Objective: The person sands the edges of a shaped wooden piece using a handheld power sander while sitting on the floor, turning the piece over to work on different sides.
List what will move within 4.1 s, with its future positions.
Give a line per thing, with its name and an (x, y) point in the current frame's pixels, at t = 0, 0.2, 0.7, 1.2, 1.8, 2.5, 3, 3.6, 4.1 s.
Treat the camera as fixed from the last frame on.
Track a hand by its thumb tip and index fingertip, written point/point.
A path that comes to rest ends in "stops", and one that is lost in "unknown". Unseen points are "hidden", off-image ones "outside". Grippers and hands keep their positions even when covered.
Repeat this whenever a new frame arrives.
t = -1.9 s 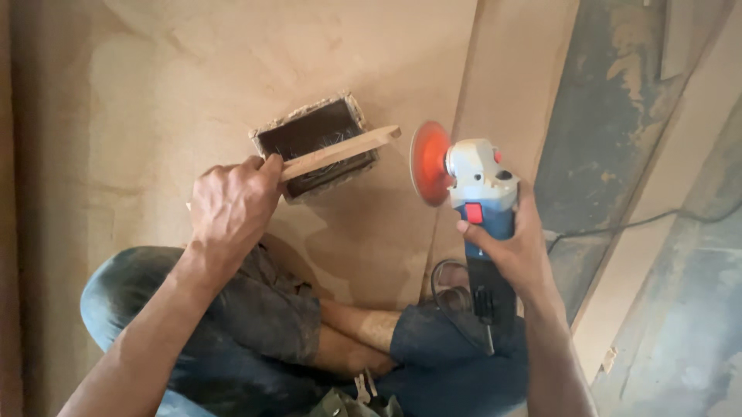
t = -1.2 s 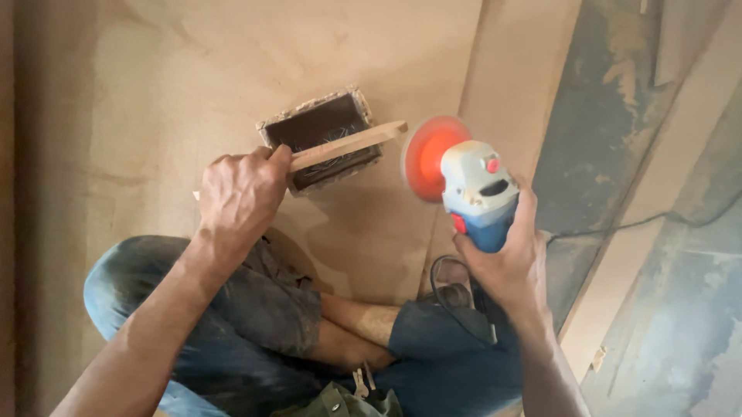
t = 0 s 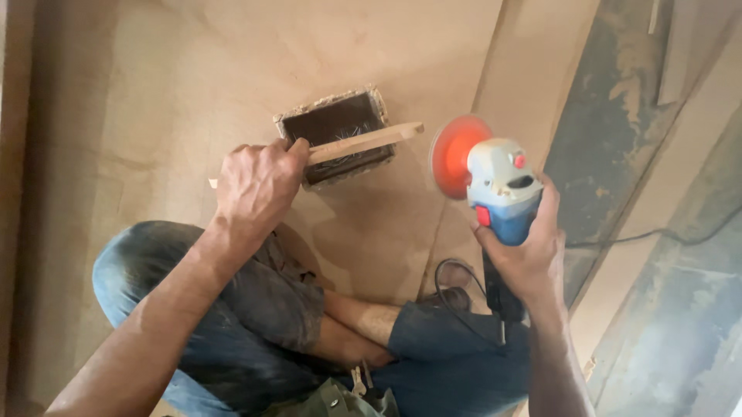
flat wooden piece with rounded ends: (323, 152) (322, 151) (324, 150) (347, 142) (353, 142) (318, 145) (317, 131) (332, 117) (332, 116)
blue angle grinder with orange sanding disc: (506, 206) (472, 212) (522, 213) (530, 257) (516, 254) (505, 263) (499, 261) (417, 199) (470, 155)
left hand: (289, 160)/(290, 160) (290, 160)/(290, 160) (297, 157)/(292, 158) (339, 199)/(331, 175) (350, 213)/(352, 192) (334, 201)/(301, 125) (308, 165)/(309, 122) (291, 140)/(295, 133) (290, 138)/(298, 128)
right hand: (472, 222)/(528, 166) (450, 234)/(504, 176) (496, 220)/(551, 176) (511, 253)/(556, 221) (501, 255)/(534, 229) (489, 262)/(521, 233) (480, 263)/(518, 228) (400, 223)/(450, 152) (447, 181)/(502, 118)

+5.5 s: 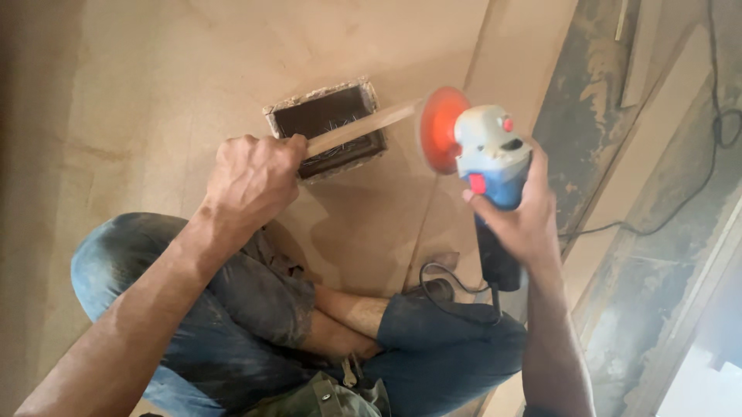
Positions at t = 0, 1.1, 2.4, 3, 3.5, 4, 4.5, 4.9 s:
flat wooden piece with rounded ends: (325, 141) (320, 141) (365, 182) (356, 178) (348, 178) (332, 165) (324, 161) (323, 163)
blue angle grinder with orange sanding disc: (493, 176) (467, 175) (475, 302) (472, 297) (474, 302) (468, 298) (474, 302) (468, 297)
left hand: (280, 162)/(289, 157) (280, 161)/(288, 158) (374, 252)/(309, 207) (377, 252)/(295, 207) (368, 245)/(292, 204) (360, 234)/(295, 195) (307, 192)/(301, 186) (313, 204)/(316, 197)
right hand: (466, 194)/(515, 137) (446, 201)/(494, 141) (494, 304)/(466, 286) (493, 298)/(462, 280) (494, 303)/(463, 285) (489, 297)/(458, 284) (488, 300)/(463, 287) (487, 298)/(457, 281)

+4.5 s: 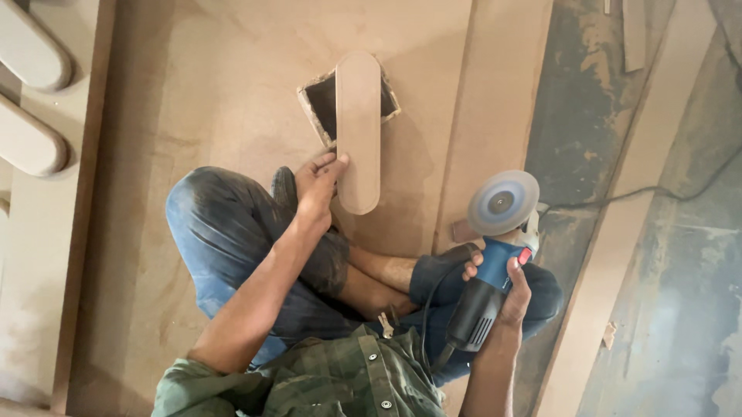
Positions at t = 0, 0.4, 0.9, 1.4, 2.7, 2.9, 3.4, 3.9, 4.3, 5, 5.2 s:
flat wooden piece with rounded ends: (358, 133) (357, 134) (358, 138) (356, 140) (342, 133) (356, 125) (358, 116) (354, 116) stops
blue angle grinder with orange sanding disc: (499, 262) (493, 257) (490, 255) (490, 252) (511, 220) (501, 194) (441, 175) (503, 160) (510, 162) (432, 176) (479, 163)
left hand: (342, 160)/(338, 157) (347, 170)/(351, 167) (344, 176)/(347, 167) (345, 178)/(349, 171) (316, 147)/(325, 127) (322, 139)/(327, 122) (311, 131)/(324, 120) (307, 134)/(322, 122) stops
right hand: (513, 259)/(489, 249) (511, 256)/(483, 245) (508, 255)/(481, 242) (506, 251)/(480, 238) (483, 228)/(536, 186) (471, 209)/(531, 160) (432, 197)/(479, 137) (476, 176)/(527, 124) (484, 172)/(528, 127) (429, 201)/(469, 139) (461, 184)/(507, 132)

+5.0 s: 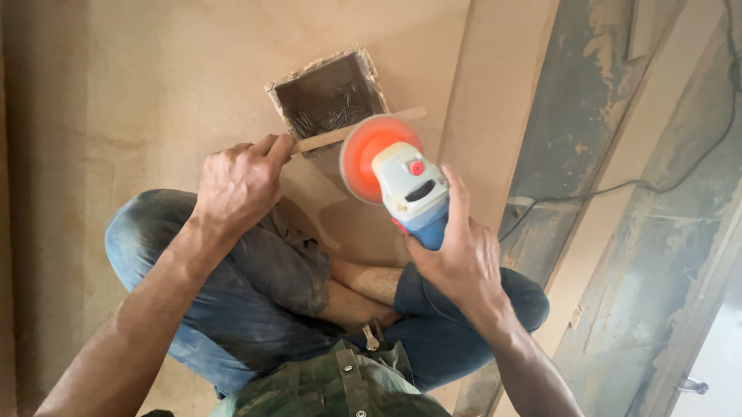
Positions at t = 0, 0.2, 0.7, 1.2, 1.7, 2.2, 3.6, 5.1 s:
flat wooden piece with rounded ends: (325, 139) (320, 140) (323, 140) (318, 144) (325, 138) (320, 143) (335, 148) (375, 145)
blue angle grinder with orange sanding disc: (415, 205) (466, 188) (457, 188) (489, 196) (419, 202) (489, 189) (490, 242) (467, 272)
left hand: (274, 160)/(287, 148) (272, 163)/(287, 148) (273, 160)/(285, 151) (269, 165)/(284, 152) (280, 156)/(285, 150) (274, 161)/(284, 152) (321, 197)/(303, 130) (354, 191)/(352, 186)
right hand: (413, 232)/(455, 165) (447, 211)/(496, 154) (446, 217)/(495, 157) (472, 203)/(490, 167) (418, 228)/(460, 160) (467, 196)/(496, 149) (510, 240)/(474, 231) (479, 272)/(455, 255)

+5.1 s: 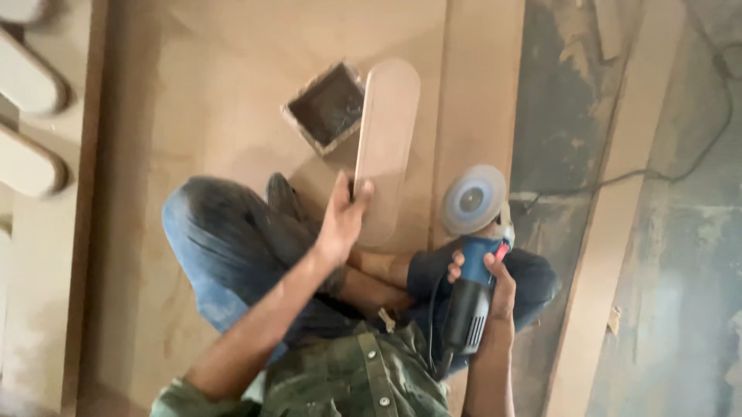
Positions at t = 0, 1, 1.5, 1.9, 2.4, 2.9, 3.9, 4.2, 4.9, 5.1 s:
flat wooden piece with rounded ends: (384, 145) (368, 135) (366, 143) (345, 155) (346, 151) (351, 144) (353, 145) (360, 151) (271, 98) (289, 122)
blue angle grinder with orange sanding disc: (479, 261) (484, 270) (490, 268) (497, 254) (492, 235) (488, 205) (430, 185) (493, 150) (485, 237) (475, 238)
left hand: (367, 184)/(366, 183) (347, 159)/(351, 161) (341, 169)/(350, 162) (328, 168)/(328, 156) (323, 169)/(328, 152) (328, 153)/(333, 159) (328, 156)/(332, 167) (333, 158)/(336, 168) (289, 113)/(313, 111) (299, 114)/(293, 93)
right hand: (488, 258)/(466, 248) (489, 273)/(472, 249) (528, 263)/(480, 239) (536, 247)/(485, 233) (540, 226)/(484, 205) (461, 220)/(495, 175) (417, 205)/(445, 148) (467, 162)/(506, 115) (454, 247)/(503, 199) (445, 252)/(490, 204)

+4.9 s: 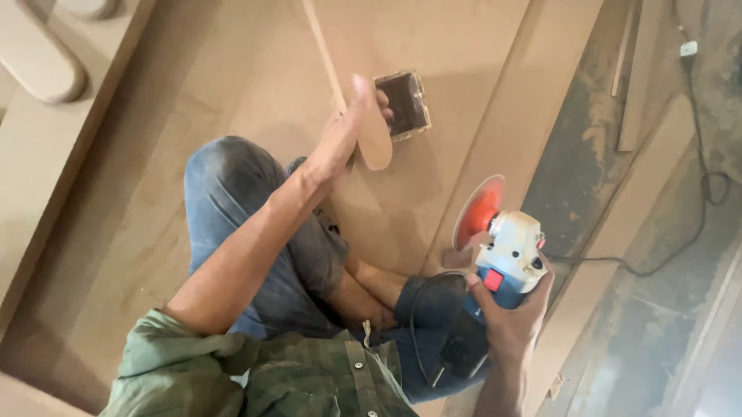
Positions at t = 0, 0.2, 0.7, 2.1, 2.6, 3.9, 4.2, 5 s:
flat wooden piece with rounded ends: (350, 70) (363, 100) (293, 62) (339, 73) (328, 57) (342, 75) (346, 75) (356, 67)
blue angle grinder with orange sanding disc: (502, 276) (493, 273) (460, 256) (472, 244) (468, 266) (483, 237) (476, 263) (471, 273)
left hand: (363, 91)/(382, 98) (381, 96)/(376, 73) (324, 68)/(336, 46) (350, 73)/(379, 61) (353, 65)/(371, 39) (346, 78)/(374, 54) (349, 73)/(381, 55) (363, 74)/(390, 56)
right hand: (470, 275)/(528, 246) (462, 278)/(516, 246) (425, 268)/(495, 231) (440, 258)/(490, 206) (430, 279)/(504, 237) (449, 255)/(496, 202) (440, 279)/(507, 230) (433, 287)/(506, 243)

